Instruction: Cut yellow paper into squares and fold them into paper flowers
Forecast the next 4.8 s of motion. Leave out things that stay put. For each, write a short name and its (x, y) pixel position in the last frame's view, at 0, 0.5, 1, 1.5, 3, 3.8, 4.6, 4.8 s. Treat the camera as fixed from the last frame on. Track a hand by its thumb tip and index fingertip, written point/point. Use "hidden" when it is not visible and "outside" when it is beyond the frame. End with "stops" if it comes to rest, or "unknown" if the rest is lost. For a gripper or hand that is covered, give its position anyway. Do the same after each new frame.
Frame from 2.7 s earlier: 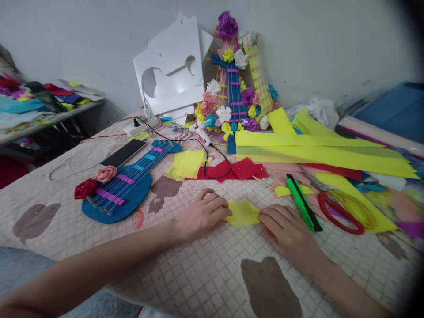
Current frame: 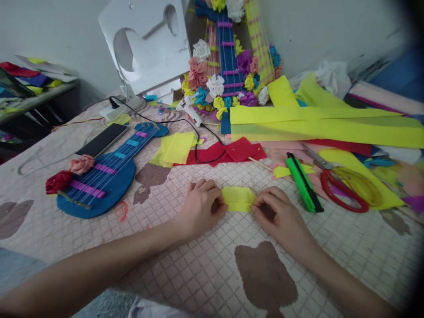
yellow crepe paper square: (238, 199) (238, 200) (237, 199) (236, 199) (238, 199) (229, 197) (233, 203) (236, 204)
left hand: (222, 205)/(221, 207) (222, 205)/(220, 205) (233, 207)/(226, 206) (219, 205)/(221, 197) (223, 196)/(222, 191) (207, 202)/(208, 187) (216, 200)/(226, 193) (219, 204)/(224, 204)
right hand: (257, 207)/(257, 210) (257, 206)/(258, 211) (252, 206)/(251, 206) (256, 205)/(255, 207) (258, 195)/(260, 197) (255, 208)/(244, 211) (262, 214)/(248, 213) (262, 212)/(250, 211)

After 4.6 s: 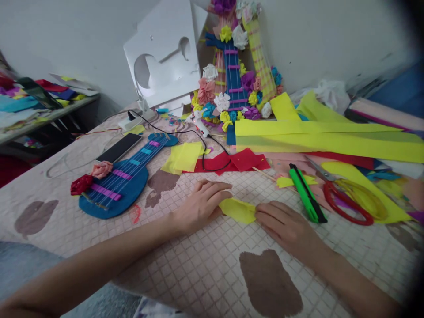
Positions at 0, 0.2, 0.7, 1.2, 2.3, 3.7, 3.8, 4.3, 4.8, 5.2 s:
left hand: (222, 206)/(231, 199) (225, 210)/(229, 210) (223, 211)/(224, 212) (223, 210)/(228, 212) (222, 206)/(223, 208) (222, 204)/(221, 206) (222, 204)/(220, 207) (221, 203)/(224, 197) (223, 203)/(230, 202) (222, 202)/(227, 201)
right hand: (266, 221)/(252, 220) (267, 220)/(254, 218) (262, 221)/(253, 223) (262, 223)/(254, 223) (258, 215)/(257, 218) (256, 212)/(256, 216) (256, 212)/(257, 217) (258, 213)/(257, 210) (249, 208)/(251, 211) (255, 210)/(250, 210)

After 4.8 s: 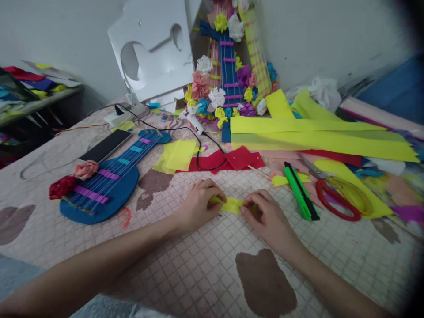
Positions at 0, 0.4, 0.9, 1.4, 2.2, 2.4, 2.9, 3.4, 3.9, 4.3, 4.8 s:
yellow crepe paper square: (232, 206) (233, 205) (233, 206) (232, 205) (235, 202) (235, 202) (233, 199) (240, 205) (240, 203) (241, 203) (237, 199)
left hand: (219, 203)/(226, 203) (217, 202)/(223, 201) (225, 208)/(225, 203) (222, 211)/(223, 204) (220, 197)/(220, 198) (220, 197)/(220, 196) (225, 201)/(225, 194) (233, 204)/(234, 205) (234, 202)/(232, 205) (234, 202)/(231, 205) (224, 197)/(223, 190)
right hand: (245, 208)/(246, 211) (250, 209)/(246, 210) (246, 210)/(245, 209) (251, 215)/(244, 213) (252, 201)/(253, 206) (253, 201)/(253, 204) (253, 203)/(251, 203) (245, 211)/(242, 203) (247, 206)/(246, 210) (252, 202)/(248, 198) (253, 200)/(254, 206)

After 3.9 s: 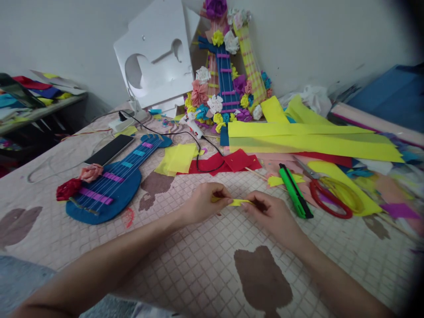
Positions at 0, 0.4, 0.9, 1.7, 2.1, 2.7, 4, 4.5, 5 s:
yellow crepe paper square: (237, 202) (238, 202) (235, 199) (238, 201) (238, 203) (240, 202) (261, 172) (290, 176) (282, 180)
green and black utility knife: (295, 191) (295, 191) (295, 191) (295, 191) (295, 191) (295, 191) (297, 192) (293, 183) (290, 182)
left hand: (232, 201)/(230, 204) (232, 201)/(229, 204) (222, 197)/(222, 191) (233, 204)/(231, 197) (236, 203)/(231, 204) (231, 205)/(227, 203) (250, 174)/(246, 178) (272, 179)/(272, 177) (276, 179)/(273, 175)
right hand: (244, 204)/(243, 209) (248, 201)/(245, 198) (249, 199)/(251, 204) (248, 202)/(249, 207) (243, 203)/(244, 209) (247, 202)/(252, 206) (288, 187)/(299, 183) (293, 192)/(300, 182) (291, 193)/(297, 182)

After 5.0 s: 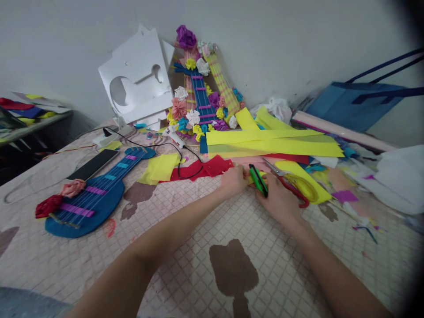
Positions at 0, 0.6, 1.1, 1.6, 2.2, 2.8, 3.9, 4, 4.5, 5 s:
yellow crepe paper square: (164, 167) (164, 167) (161, 165) (198, 190) (209, 200) (215, 197) (217, 204) stops
left hand: (247, 180)/(246, 176) (188, 191)/(193, 187) (163, 180)/(166, 181) (204, 211)/(203, 214) (195, 212)/(199, 214) (200, 215)/(210, 205) (208, 219)/(209, 218) (209, 217)/(209, 218) (211, 218)/(211, 218) (209, 215)/(209, 216)
right hand: (260, 190)/(264, 180) (232, 210)/(226, 207) (219, 212)/(213, 214) (217, 212)/(209, 201) (226, 212)/(217, 211) (231, 208)/(226, 209) (230, 218)/(226, 220) (229, 217)/(226, 220) stops

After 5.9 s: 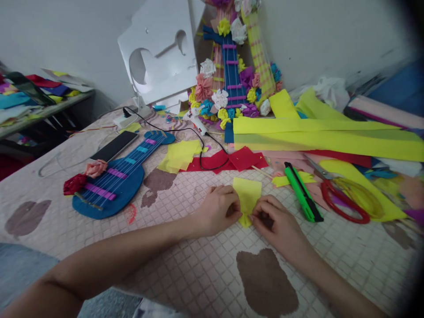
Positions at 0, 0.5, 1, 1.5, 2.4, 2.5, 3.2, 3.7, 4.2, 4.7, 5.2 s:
left hand: (238, 214)/(237, 213) (238, 211)/(237, 212) (238, 212)/(237, 213) (239, 213)/(241, 212) (245, 228)/(242, 216) (242, 219)/(241, 214) (237, 211)/(236, 207) (249, 221)/(249, 221) (248, 225)/(247, 216) (240, 214)/(242, 210) (233, 210)/(236, 206)
right hand: (256, 216)/(255, 220) (255, 216)/(256, 220) (255, 215)/(256, 220) (255, 217)/(252, 218) (253, 223)/(250, 218) (252, 222)/(250, 217) (245, 222)/(250, 217) (252, 226)/(250, 216) (268, 212)/(259, 204) (252, 218)/(254, 206) (254, 216)/(254, 206)

